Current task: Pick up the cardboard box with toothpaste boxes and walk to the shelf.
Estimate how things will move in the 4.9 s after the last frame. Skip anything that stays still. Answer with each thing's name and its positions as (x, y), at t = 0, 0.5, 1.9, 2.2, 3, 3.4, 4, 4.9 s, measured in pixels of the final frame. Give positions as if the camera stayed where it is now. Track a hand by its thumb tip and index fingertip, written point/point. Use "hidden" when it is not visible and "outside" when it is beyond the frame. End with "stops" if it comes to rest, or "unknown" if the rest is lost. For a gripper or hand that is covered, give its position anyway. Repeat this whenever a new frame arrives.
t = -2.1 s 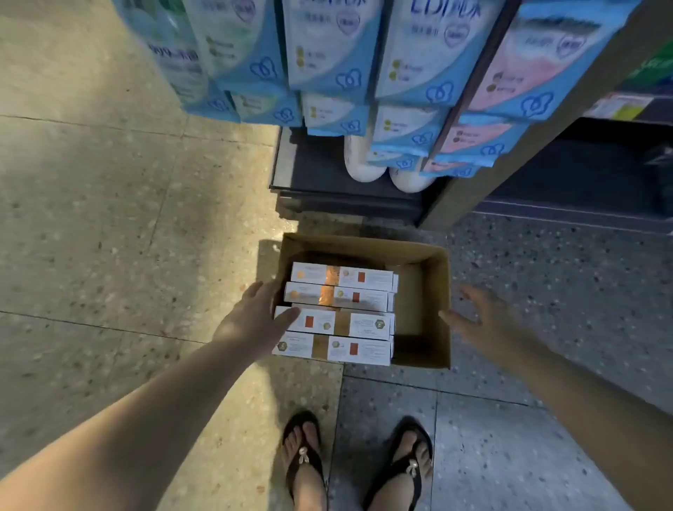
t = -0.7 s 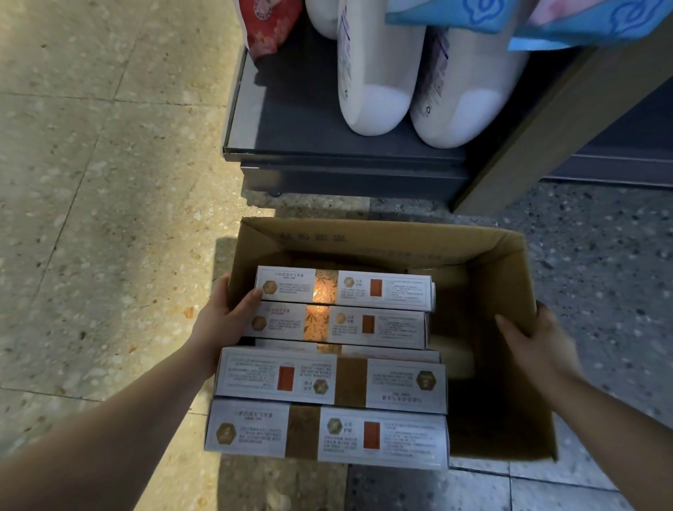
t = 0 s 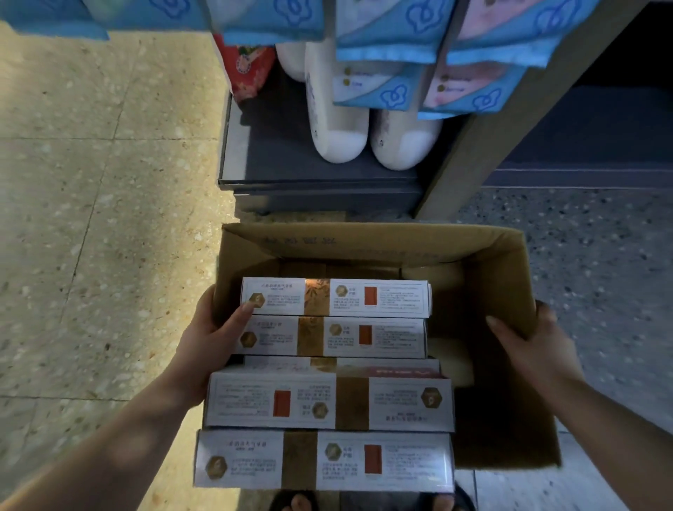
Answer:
right hand: (490, 317)/(521, 309) outside unknown

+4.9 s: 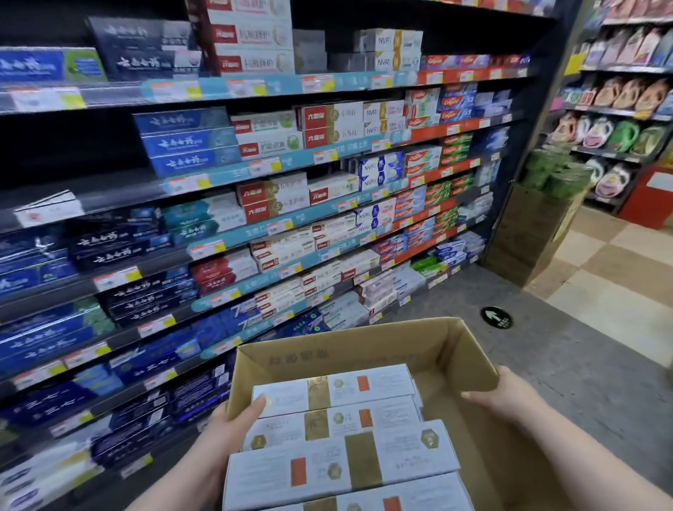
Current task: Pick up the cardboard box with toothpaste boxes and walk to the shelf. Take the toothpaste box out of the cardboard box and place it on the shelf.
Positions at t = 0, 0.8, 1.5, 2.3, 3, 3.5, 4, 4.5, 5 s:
open brown cardboard box: (381, 426) (401, 299) (349, 360) (298, 447) (294, 453) stops
white, gold and red toothpaste box (清火气): (342, 464) (342, 464) (342, 464) (342, 464) (342, 464) (342, 464) (291, 471) (287, 443) (309, 355)
white, gold and red toothpaste box (清火气): (373, 498) (373, 498) (373, 498) (373, 498) (373, 498) (373, 498) (373, 498) (313, 465) (330, 387)
left hand: (267, 397)/(267, 401) (337, 297)/(333, 300) (300, 365)/(292, 374) (257, 471)/(250, 480) (251, 507)/outside (309, 488)/(295, 494) (310, 505)/(286, 499) (314, 504)/(296, 492) (324, 411)/(306, 402)
right hand: (456, 395)/(483, 381) (437, 268)/(449, 261) (367, 329)/(371, 324) (310, 411)/(315, 401) (312, 412)/(310, 396) (309, 454)/(294, 452) (308, 452)/(288, 448) (308, 437)/(295, 427) (332, 355)/(317, 344)

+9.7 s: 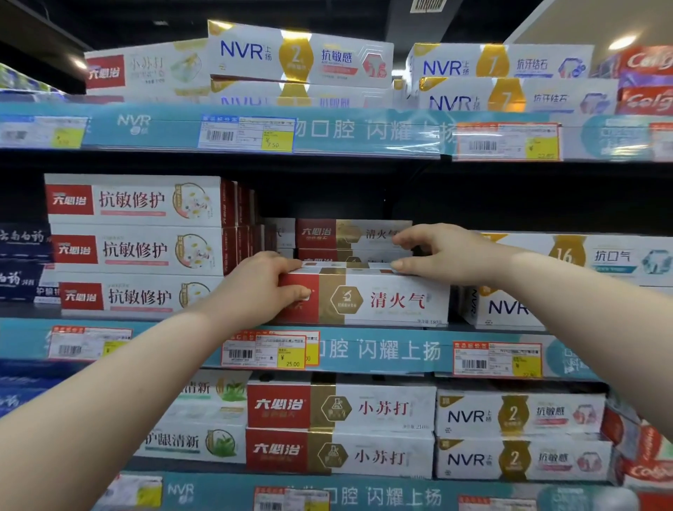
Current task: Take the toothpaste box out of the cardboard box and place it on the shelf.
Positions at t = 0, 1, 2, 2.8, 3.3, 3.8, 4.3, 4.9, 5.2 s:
left hand: (311, 285)/(302, 252) (263, 351)/(258, 322) unknown
right hand: (387, 262)/(385, 233) (407, 311)/(409, 278) unknown

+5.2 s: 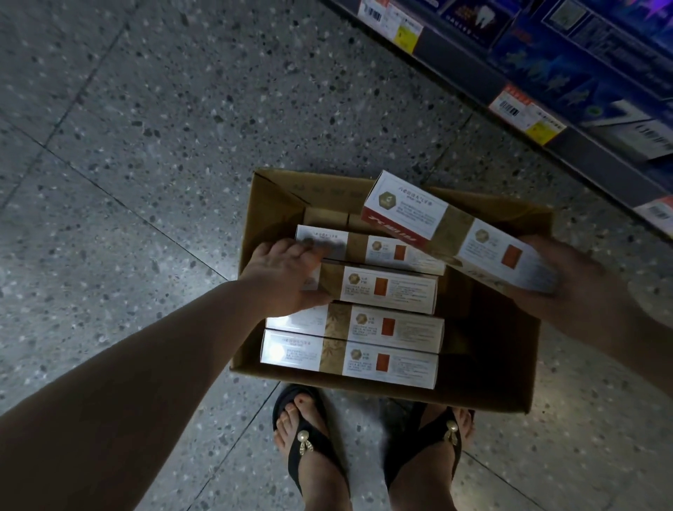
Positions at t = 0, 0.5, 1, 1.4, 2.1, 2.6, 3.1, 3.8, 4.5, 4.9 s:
white, gold and red toothpaste box (清火气): (460, 236) (460, 221) outside hidden hidden hidden hidden hidden hidden hidden
left hand: (334, 293)/(331, 236) (318, 284)/(326, 235) unknown
right hand: (504, 293)/(506, 242) (505, 279)/(506, 228) outside unknown

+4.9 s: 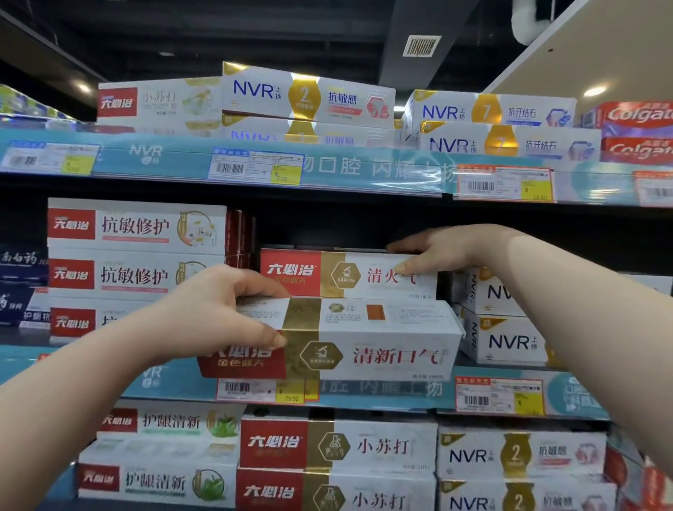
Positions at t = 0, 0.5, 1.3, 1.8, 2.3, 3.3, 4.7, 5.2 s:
white, gold and red toothpaste box (清新口气): (330, 340) (358, 268) (354, 278) (356, 278) (352, 275) (349, 273) (352, 274) (343, 272)
left hand: (290, 347)/(295, 303) (325, 270)/(327, 241) (334, 265)/(321, 244) (291, 340)/(300, 265) (298, 330)/(306, 260) (308, 323)/(288, 256) (294, 316)/(275, 262) (300, 324)/(274, 265)
right hand: (393, 268)/(385, 246) (463, 234)/(452, 228) (427, 304)/(427, 242) (421, 360)/(410, 308) (397, 337)/(392, 286) (403, 332)/(421, 277) (404, 321)/(410, 295) (405, 329)/(401, 292)

